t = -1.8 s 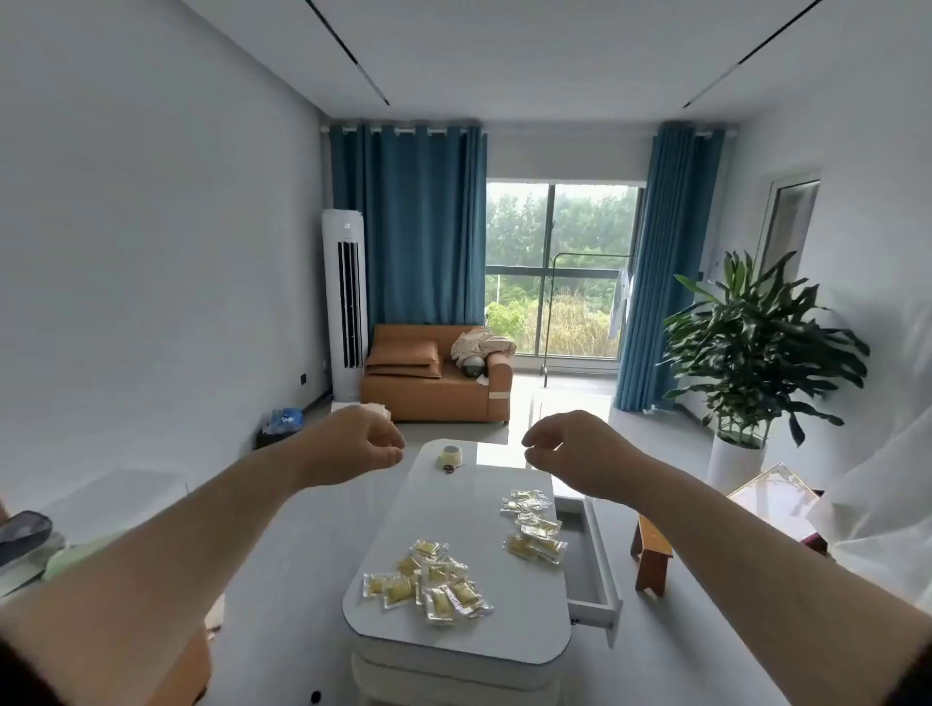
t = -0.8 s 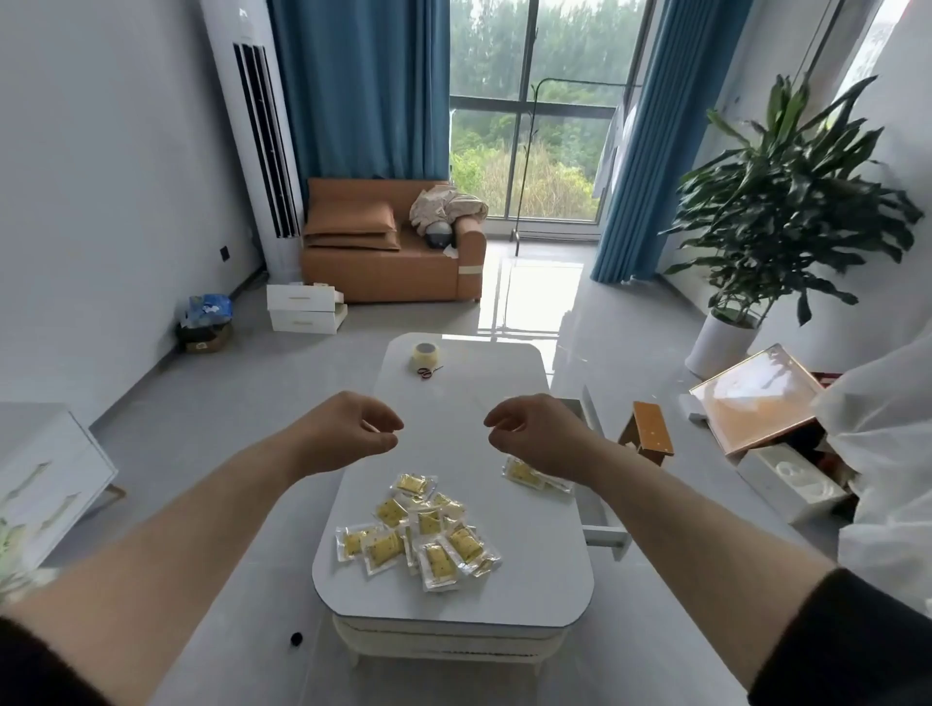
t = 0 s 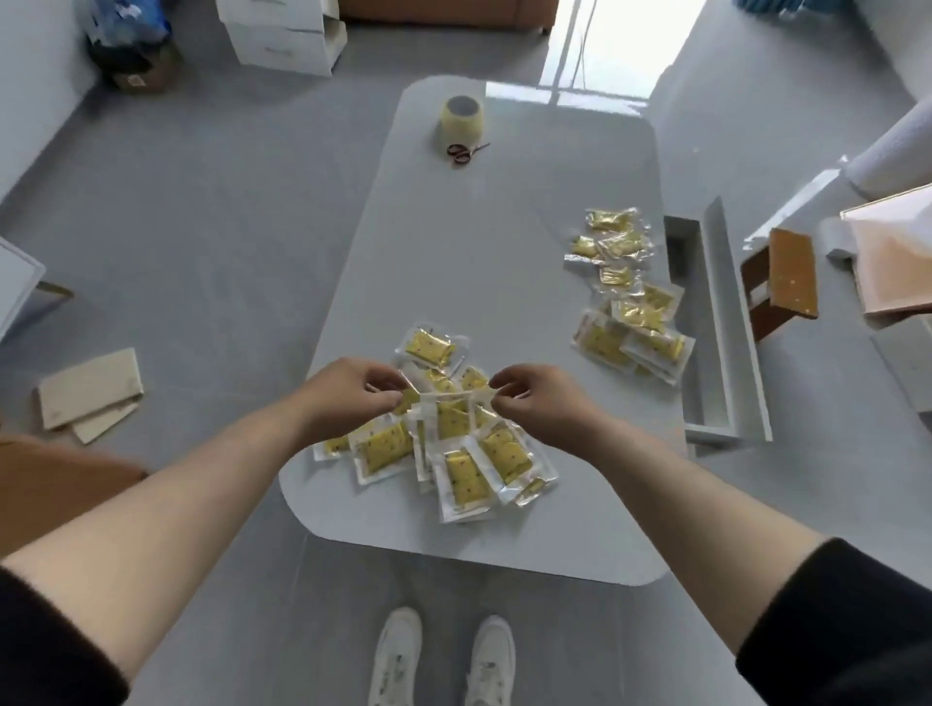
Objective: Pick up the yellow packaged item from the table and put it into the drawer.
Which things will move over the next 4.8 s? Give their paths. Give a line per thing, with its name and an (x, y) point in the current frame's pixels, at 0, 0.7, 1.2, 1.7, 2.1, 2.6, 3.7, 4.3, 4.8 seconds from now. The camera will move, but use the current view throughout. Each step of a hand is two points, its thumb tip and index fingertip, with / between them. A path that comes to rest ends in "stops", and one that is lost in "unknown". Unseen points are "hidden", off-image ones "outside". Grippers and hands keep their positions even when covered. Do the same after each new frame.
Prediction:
yellow packets in clear wrappers: (465, 479) (465, 479) (465, 479) (451, 488) (464, 479) (463, 469) (398, 452) (402, 448) (390, 406)
yellow packets in clear wrappers: (505, 451) (497, 452) (503, 450) (527, 454) (542, 455) (555, 443) (487, 423) (508, 418) (493, 393)
left hand: (402, 398)/(415, 390) (450, 414)/(432, 420) (438, 394)/(435, 398) (426, 474)/(421, 467) (478, 474)/(448, 472) (472, 464)/(451, 455) (413, 441)/(401, 429) (419, 437)/(408, 429) (401, 393)/(410, 379)
right hand: (494, 396)/(487, 385) (493, 447)/(501, 445) (498, 450)/(516, 439) (523, 450)/(525, 444) (540, 449)/(543, 444) (554, 438)/(554, 431) (492, 426)/(499, 429) (502, 412)/(521, 401) (488, 385)/(487, 382)

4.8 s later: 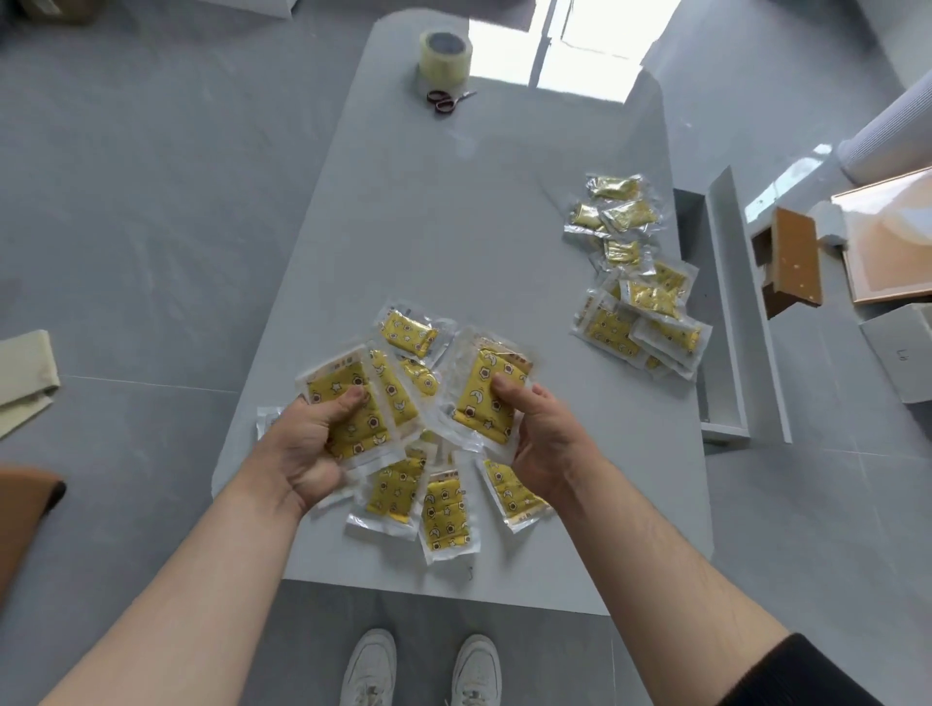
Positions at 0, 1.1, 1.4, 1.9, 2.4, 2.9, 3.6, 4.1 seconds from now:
yellow packets in clear wrappers: (354, 412) hidden hidden hidden hidden outside outside outside
yellow packets in clear wrappers: (489, 393) hidden hidden hidden hidden outside outside outside

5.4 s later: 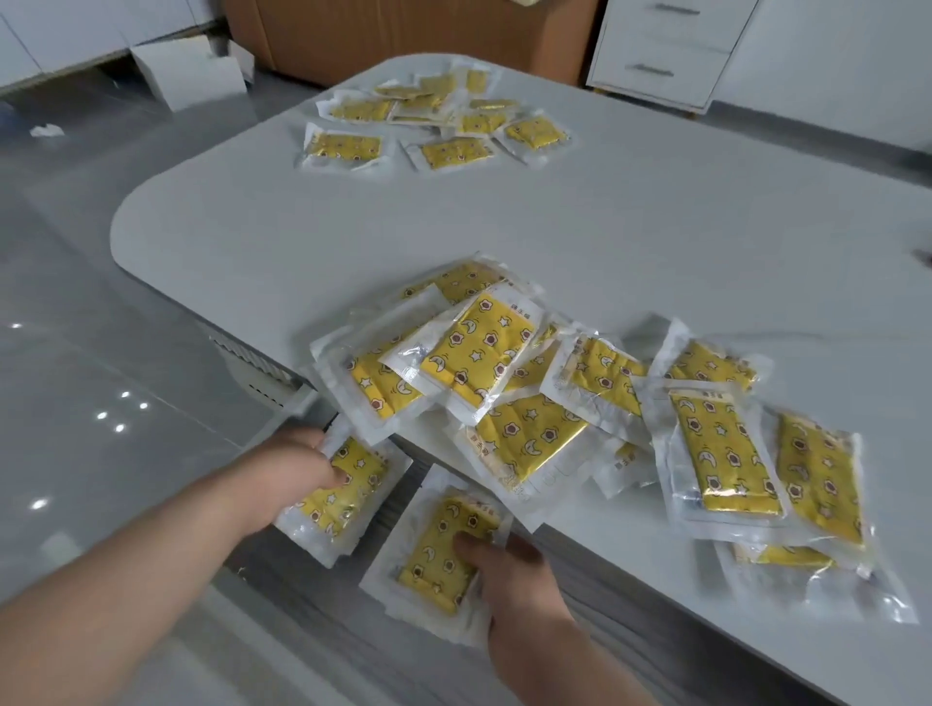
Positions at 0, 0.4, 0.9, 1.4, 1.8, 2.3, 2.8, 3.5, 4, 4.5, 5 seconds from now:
yellow packets in clear wrappers: (344, 488) (351, 468) (351, 463) (357, 451) (348, 457) (348, 456) (345, 453) (348, 453) (351, 452) (348, 454) (349, 460)
yellow packets in clear wrappers: (446, 553) (441, 539) (432, 537) (423, 522) (420, 526) (413, 515) (407, 514) (397, 513) (397, 513) (396, 514) (406, 512)
left hand: (344, 478)/(327, 439) (336, 466)/(325, 444) (356, 472)/(342, 457) (362, 480)/(350, 439) (342, 499)/(364, 444) (320, 528)/(378, 433) (342, 493)/(374, 432) (344, 484)/(370, 431) (346, 486)/(371, 432) (347, 488)/(369, 432) (343, 495)/(354, 436)
right hand: (451, 550)/(456, 543) (447, 535)/(450, 533) (441, 526)/(450, 530) (436, 521)/(442, 517) (440, 546)/(468, 510) (385, 577)/(419, 510) (410, 572)/(429, 514) (391, 544)/(400, 487) (394, 539)/(397, 485) (395, 536)/(407, 481) (445, 603)/(448, 603)

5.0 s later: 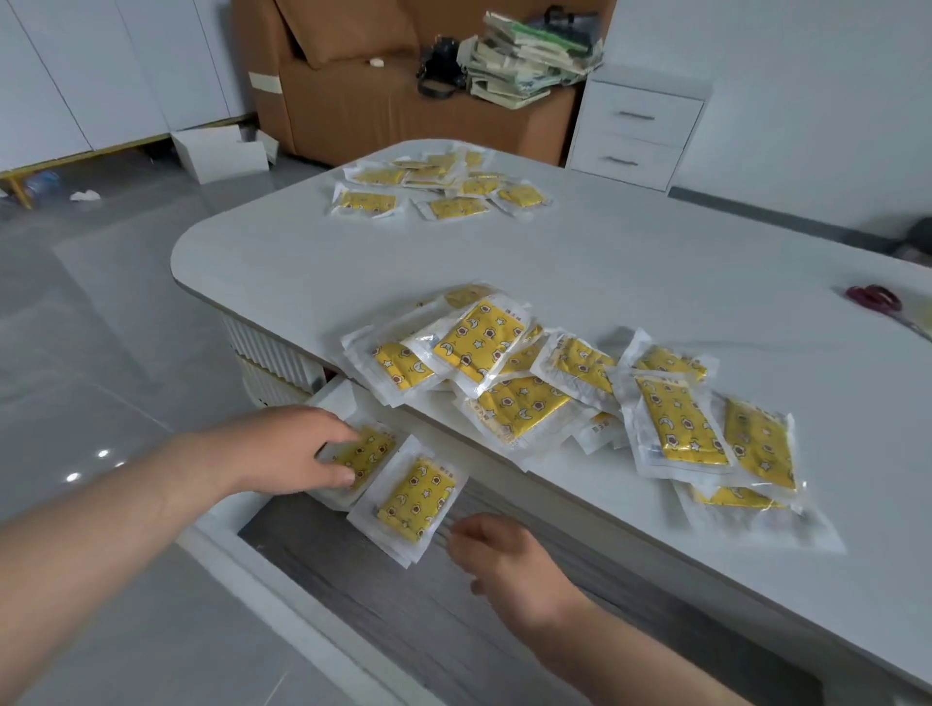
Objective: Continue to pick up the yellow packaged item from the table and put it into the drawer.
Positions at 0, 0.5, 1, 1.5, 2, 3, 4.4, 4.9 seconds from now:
yellow packets in clear wrappers: (377, 176) (377, 176) (377, 176) (377, 176) (377, 176) (377, 176) (377, 176) (408, 174)
left hand: (358, 471)/(367, 428) (446, 274)/(454, 310) unknown
right hand: (450, 544)/(451, 559) (480, 391)/(448, 414) outside unknown

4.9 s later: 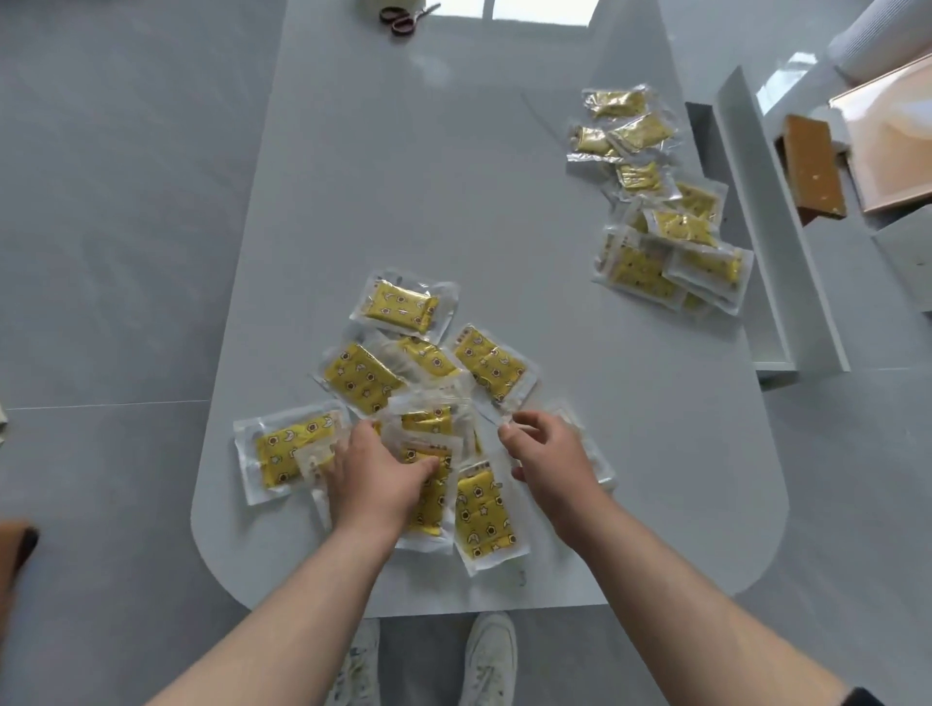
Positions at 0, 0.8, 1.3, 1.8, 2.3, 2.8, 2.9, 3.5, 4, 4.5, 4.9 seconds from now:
yellow packets in clear wrappers: (422, 492) (425, 472) (414, 454) (396, 423) (377, 448) (338, 471) (329, 473) (307, 308) hidden hidden hidden
yellow packets in clear wrappers: (575, 451) (572, 457) (567, 459) (570, 463) (499, 507) (445, 510) (440, 515) hidden hidden hidden hidden
left hand: (441, 454)/(380, 425) (443, 428)/(421, 410) (435, 413)/(414, 397) (383, 392)/(400, 387) (371, 424)/(382, 389) (329, 447)/(339, 412) (319, 446)/(332, 411) (297, 264)/(327, 234) unknown
right hand: (499, 424)/(508, 413) (562, 446)/(577, 429) (550, 460)/(580, 436) (551, 461)/(573, 448) (496, 512)/(509, 502) (460, 510)/(480, 506) (463, 517)/(484, 508) (562, 345)/(578, 319) unknown

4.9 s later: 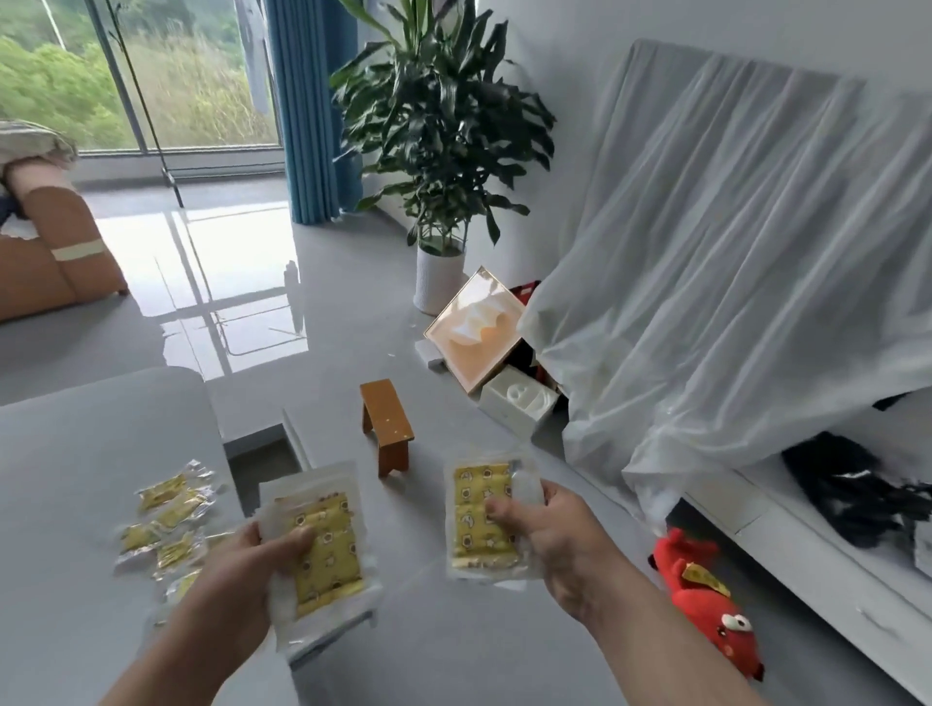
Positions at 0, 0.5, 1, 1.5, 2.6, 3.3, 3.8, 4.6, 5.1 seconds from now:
yellow packets in clear wrappers: (323, 552) (389, 381) (381, 334) (265, 346) (248, 432) (283, 533) (275, 553) (274, 548) (269, 556)
yellow packets in clear wrappers: (484, 514) (474, 332) (422, 272) (290, 269) (212, 402) (272, 500) (266, 524) (264, 529) (261, 533)
left hand: (315, 539)/(318, 517) (381, 376)/(381, 366) (374, 326)/(361, 322) (254, 348)/(241, 344) (249, 435)/(240, 443) (271, 540)/(273, 553) (267, 563)/(275, 573) (294, 539)/(254, 561) (288, 544)/(253, 570)
right hand: (485, 507)/(484, 496) (479, 327)/(472, 324) (423, 267)/(416, 270) (286, 261)/(281, 266) (210, 398)/(209, 405) (271, 496)/(267, 499) (261, 520)/(261, 516) (293, 507)/(269, 523) (288, 517)/(264, 530)

